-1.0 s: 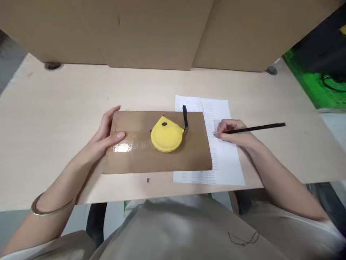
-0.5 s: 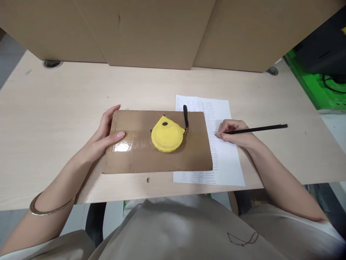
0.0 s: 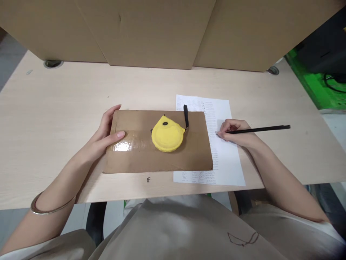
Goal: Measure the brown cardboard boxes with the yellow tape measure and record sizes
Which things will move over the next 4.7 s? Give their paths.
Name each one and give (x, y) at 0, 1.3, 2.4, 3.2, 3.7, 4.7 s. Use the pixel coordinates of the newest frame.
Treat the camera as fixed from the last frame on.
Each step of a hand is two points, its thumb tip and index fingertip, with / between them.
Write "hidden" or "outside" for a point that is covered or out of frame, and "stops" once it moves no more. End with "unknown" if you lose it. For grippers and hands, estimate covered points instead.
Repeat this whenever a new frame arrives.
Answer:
flat brown cardboard box: (158, 142) (158, 142) (158, 142) (158, 142) (159, 141) (140, 130)
yellow tape measure: (168, 135) (168, 135) (168, 135) (168, 135) (186, 126) (197, 69)
black pen: (256, 130) (258, 128) (260, 127) (211, 110) (210, 117) (210, 117)
left hand: (127, 130)/(120, 106) (127, 130)/(120, 106) (127, 130)/(120, 106) (128, 130)/(123, 104) (115, 117)/(124, 113) (122, 186)/(86, 111)
right hand: (210, 135)/(225, 135) (212, 135)/(227, 135) (213, 134)/(229, 134) (211, 111)/(217, 117) (174, 135)/(190, 128) (196, 44)/(179, 76)

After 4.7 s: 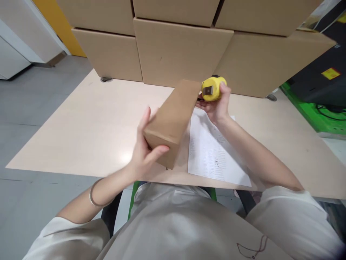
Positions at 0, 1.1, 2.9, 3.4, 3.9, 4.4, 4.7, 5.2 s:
flat brown cardboard box: (173, 121) (184, 130) (165, 125) (180, 137) (181, 140) (181, 138) stops
yellow tape measure: (213, 88) (190, 75) (226, 71) (185, 95) (170, 100) (216, 104) (213, 105) (213, 106)
left hand: (170, 144)/(148, 103) (180, 98)/(178, 75) (161, 96)/(157, 74) (165, 115)/(167, 104) (165, 116)/(166, 100) (165, 117)/(163, 101) stops
right hand: (213, 74)/(198, 92) (182, 60)/(187, 78) (232, 44)/(218, 68) (181, 75)/(182, 96) (160, 85)/(170, 99) (217, 92)/(213, 105) (215, 91)/(211, 105) (215, 91)/(212, 107)

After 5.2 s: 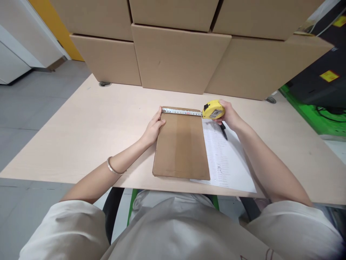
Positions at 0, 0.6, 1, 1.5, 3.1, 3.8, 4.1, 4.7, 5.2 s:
yellow tape measure: (213, 110) (212, 111) (191, 107) (181, 88) (153, 109) (168, 112) (201, 111) (231, 120) (235, 113)
left hand: (165, 121)/(162, 105) (165, 121)/(162, 104) (166, 121)/(164, 104) (160, 129)/(156, 111) (163, 129)/(161, 119) unknown
right hand: (215, 95)/(211, 111) (213, 96)/(209, 111) (185, 93)/(192, 104) (173, 84)/(180, 94) (140, 96)/(151, 111) (156, 103)/(167, 111) (194, 103)/(198, 110) (232, 112)/(226, 120) (230, 105)/(227, 116)

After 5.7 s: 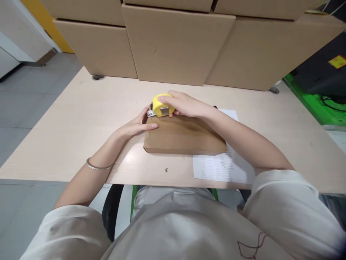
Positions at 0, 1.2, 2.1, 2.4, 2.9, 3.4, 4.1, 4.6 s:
yellow tape measure: (163, 105) (187, 116) stops
black pen: (216, 108) (220, 117) (260, 133) (258, 133) (260, 133) stops
left hand: (158, 126)/(160, 104) (157, 125)/(155, 101) (159, 124)/(154, 103) stops
right hand: (153, 96)/(165, 105) (217, 120)/(226, 127) (222, 139)/(233, 139) (221, 139)/(232, 140) (221, 139)/(233, 140) stops

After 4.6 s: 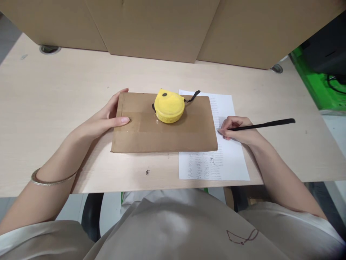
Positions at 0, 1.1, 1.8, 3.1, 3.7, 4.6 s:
black pen: (259, 126) (262, 126) (263, 127) (265, 125) (266, 124) hidden
right hand: (212, 133)/(227, 133) (214, 132)/(229, 133) (217, 133)/(229, 133) (218, 131)/(231, 132) (218, 133)/(232, 132) (166, 119)/(175, 89)

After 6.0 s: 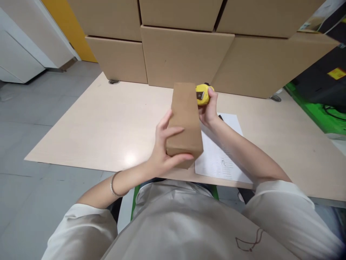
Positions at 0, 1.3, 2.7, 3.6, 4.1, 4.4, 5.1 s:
flat brown cardboard box: (184, 124) (189, 130) (160, 128) (175, 134) (182, 138) (182, 137) (181, 134)
yellow tape measure: (203, 95) (202, 78) (215, 79) (177, 98) (176, 101) (176, 100) (211, 107)
left hand: (192, 160)/(184, 128) (181, 100)/(180, 72) (155, 94)/(152, 83) unknown
right hand: (201, 81)/(189, 91) (196, 65)/(196, 79) (217, 62)/(212, 77) (171, 80)/(173, 99) (165, 92)/(175, 100) (166, 90)/(176, 100) (209, 97)/(208, 107)

